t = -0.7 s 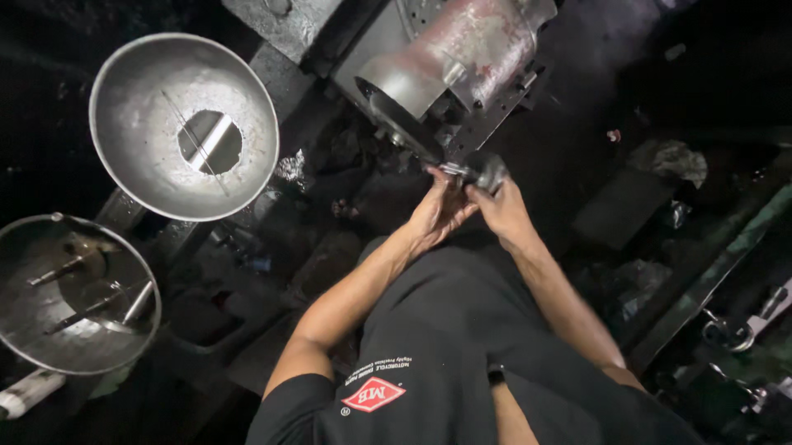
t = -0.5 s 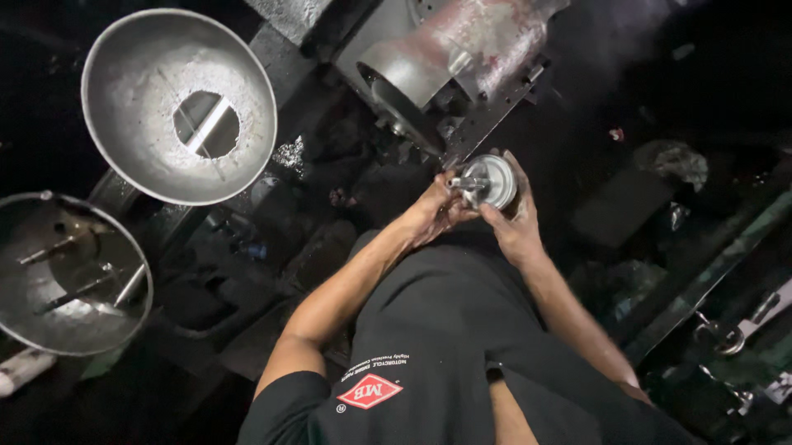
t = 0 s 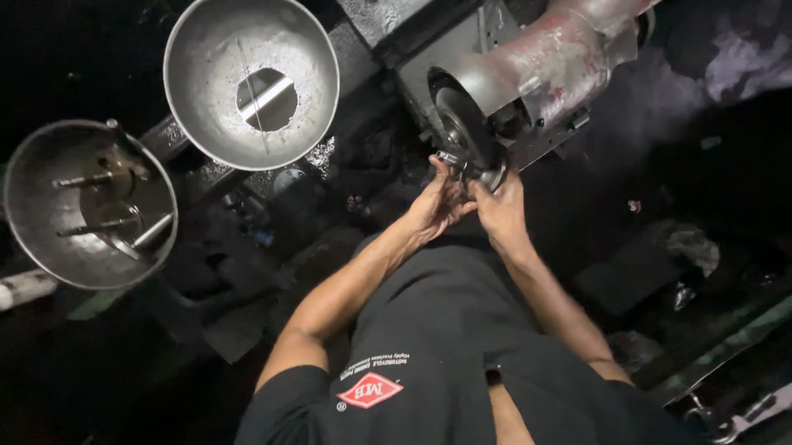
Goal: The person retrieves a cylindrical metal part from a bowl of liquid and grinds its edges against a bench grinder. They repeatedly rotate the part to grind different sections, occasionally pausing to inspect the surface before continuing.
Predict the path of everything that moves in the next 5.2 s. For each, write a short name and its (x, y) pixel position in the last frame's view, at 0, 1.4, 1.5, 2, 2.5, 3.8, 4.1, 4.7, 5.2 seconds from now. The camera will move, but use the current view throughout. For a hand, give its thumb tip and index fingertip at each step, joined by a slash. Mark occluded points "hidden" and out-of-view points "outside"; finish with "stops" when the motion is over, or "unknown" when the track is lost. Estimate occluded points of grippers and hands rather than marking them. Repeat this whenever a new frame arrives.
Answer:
metal shaft with round disc: (478, 171) (464, 167) (474, 170) (520, 212) (474, 170) (480, 177) (512, 189) (470, 169) (514, 196)
left hand: (434, 162)/(476, 162) (431, 155)/(472, 164) (440, 159)/(477, 170) (490, 212)/(501, 191) (443, 159)/(472, 167) (440, 159)/(479, 173) (470, 175)/(497, 182) (422, 146)/(472, 156) (470, 180)/(496, 185)
right hand: (473, 185)/(484, 159) (467, 174)/(478, 157) (474, 181)/(483, 163) (505, 224)/(536, 192) (469, 182)/(471, 170) (475, 185)/(475, 174) (501, 199)/(526, 172) (463, 181)/(464, 169) (493, 214)/(539, 175)

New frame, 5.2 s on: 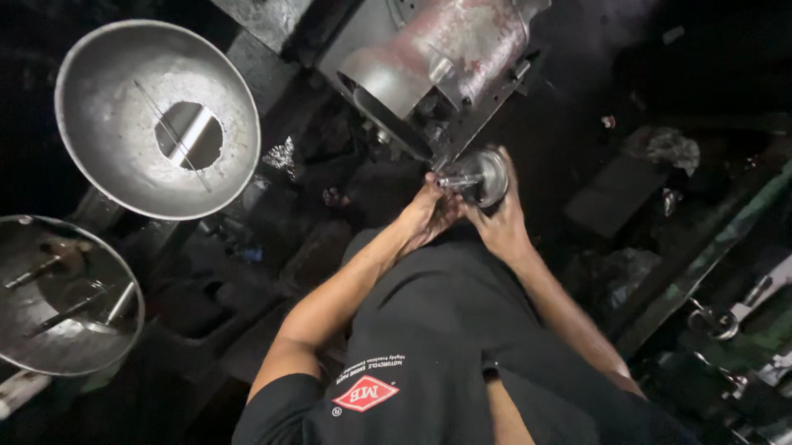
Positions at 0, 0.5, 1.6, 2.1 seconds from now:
metal shaft with round disc: (480, 178) (427, 160) (432, 172) (432, 184)
left hand: (434, 171)/(461, 168) (372, 159)/(429, 160) (419, 163)/(432, 171) (420, 160)/(425, 154)
right hand: (463, 202)/(499, 154) (428, 172)/(422, 148) (412, 170)/(420, 149) (431, 180)/(420, 168)

